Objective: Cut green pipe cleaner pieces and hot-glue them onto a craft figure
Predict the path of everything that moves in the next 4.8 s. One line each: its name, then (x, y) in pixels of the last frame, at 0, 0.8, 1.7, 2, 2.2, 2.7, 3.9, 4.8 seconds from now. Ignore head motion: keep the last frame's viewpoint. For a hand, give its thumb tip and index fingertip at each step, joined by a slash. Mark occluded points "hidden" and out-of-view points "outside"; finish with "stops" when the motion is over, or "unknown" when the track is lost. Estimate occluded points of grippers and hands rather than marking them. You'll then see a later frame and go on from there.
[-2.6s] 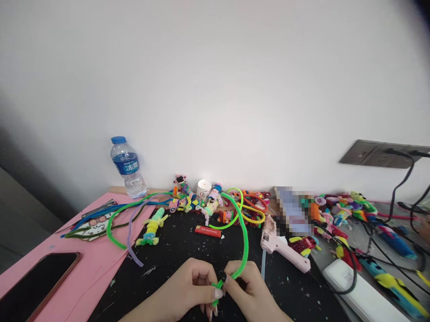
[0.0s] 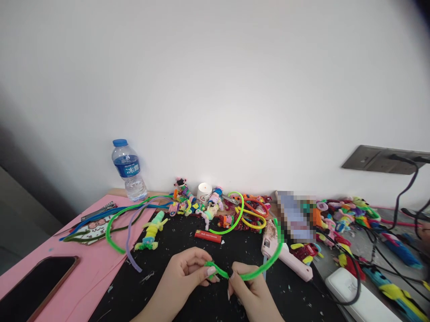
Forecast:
green pipe cleaner: (247, 277) (245, 290) (245, 284) (250, 270) (244, 275) (244, 274) (241, 284) (248, 281)
left hand: (217, 268)/(213, 263) (218, 262)/(212, 282) (225, 318)/outside (221, 283)/(220, 281) (218, 281)/(218, 286) (215, 280)/(219, 286) (221, 301)/(222, 306) (217, 270)/(216, 279)
right hand: (228, 268)/(233, 299) (221, 280)/(225, 312) (228, 278)/(233, 306) (233, 261)/(236, 288) (228, 266)/(231, 298) (225, 266)/(232, 299) (221, 277)/(232, 309) (231, 266)/(234, 298)

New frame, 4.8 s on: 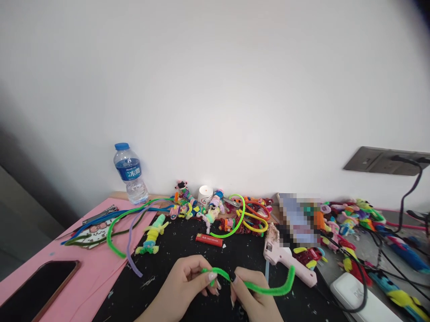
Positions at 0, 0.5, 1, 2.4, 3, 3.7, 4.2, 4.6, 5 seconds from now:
green pipe cleaner: (250, 285) (246, 286) (246, 285) (245, 286) (245, 284) (233, 278) (218, 292) (225, 285) (226, 306)
left hand: (218, 274)/(218, 284) (214, 284)/(220, 273) (216, 274)/(216, 261) (217, 278)/(219, 280) (217, 281)/(223, 277) (219, 269)/(217, 281) (219, 269)/(213, 284) (220, 275)/(208, 290) outside
right hand: (232, 270)/(236, 304) (229, 274)/(234, 305) (229, 273)/(232, 307) (229, 275)/(230, 306) (229, 273)/(229, 306) (232, 272)/(229, 296) (217, 290)/outside (232, 280)/(226, 286) unknown

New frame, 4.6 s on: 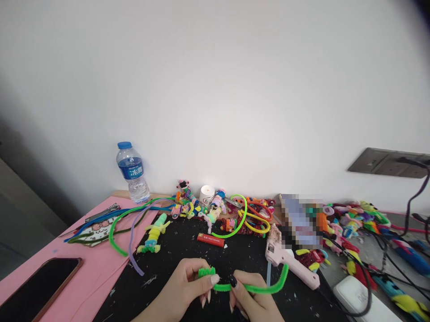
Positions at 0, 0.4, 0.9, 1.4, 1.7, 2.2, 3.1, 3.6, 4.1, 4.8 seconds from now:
green pipe cleaner: (227, 287) (228, 308) (228, 283) (225, 287) (224, 286) (224, 296) (222, 306) (226, 283) (225, 277) (223, 284)
left hand: (222, 276)/(210, 292) outside (223, 290)/(222, 293) (219, 286)/(217, 303) (218, 290)/(218, 305) (222, 299)/(226, 299) (225, 319)/outside (221, 286)/(215, 306) (216, 283)/(226, 276) (220, 286)/(223, 285)

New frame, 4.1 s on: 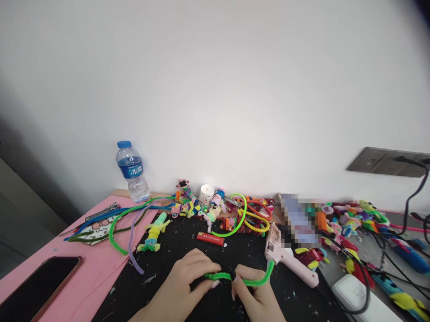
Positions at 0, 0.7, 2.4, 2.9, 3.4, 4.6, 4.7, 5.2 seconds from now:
green pipe cleaner: (224, 276) (222, 282) (216, 273) (221, 288) (221, 304) (223, 282) stops
left hand: (215, 281)/(225, 274) (220, 284)/(222, 283) (220, 268)/(215, 284) (225, 281)/(214, 294) (230, 315)/(218, 316) (218, 289)/(218, 302) (217, 288)/(218, 303) (217, 292)/(218, 287)
right hand: (233, 271)/(238, 299) (230, 281)/(232, 309) unknown

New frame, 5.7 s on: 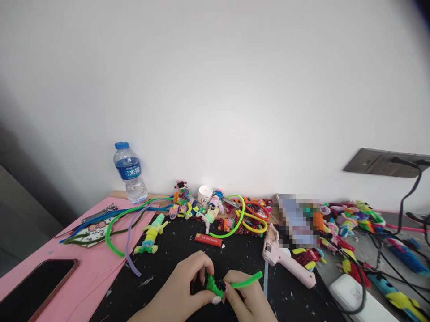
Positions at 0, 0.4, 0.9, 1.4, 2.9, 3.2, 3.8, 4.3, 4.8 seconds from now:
green pipe cleaner: (218, 291) (217, 293) (219, 298) (217, 299) (216, 286) (216, 286) (216, 274) (216, 280) (216, 280)
left hand: (214, 297)/(215, 284) (218, 305)/(219, 301) (218, 304)/(221, 313) (215, 304)/(215, 310) (213, 292)/(223, 287) (211, 291)/(222, 287) (214, 275)/(212, 267) (215, 291)/(222, 273) (213, 286)/(220, 275)
right hand: (224, 282)/(222, 299) (222, 284)/(222, 301) (231, 281)/(229, 297) (224, 288)/(221, 302) (224, 276)/(225, 290) (224, 277)/(225, 290) (226, 271)/(230, 286) stops

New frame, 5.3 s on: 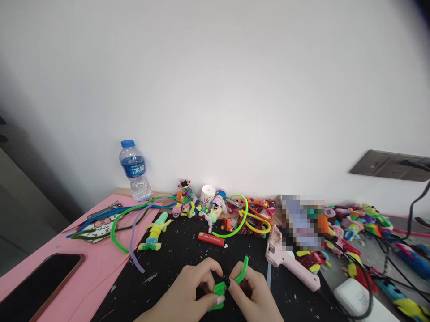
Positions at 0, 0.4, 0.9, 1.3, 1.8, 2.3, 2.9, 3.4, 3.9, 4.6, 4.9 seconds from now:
green pipe cleaner: (220, 289) (220, 278) (222, 287) (222, 292) (222, 291) (222, 289) (220, 301) (219, 287) (219, 282) (218, 267) (217, 267)
left hand: (218, 299)/(223, 282) (220, 286)/(222, 273) (219, 286)/(219, 277) (217, 290)/(220, 282) (218, 291)/(221, 284) (222, 294)/(223, 287) (223, 290)/(225, 292) (219, 282)/(221, 283) (219, 277)/(220, 282) (221, 273)/(226, 277) (219, 270)/(222, 279)

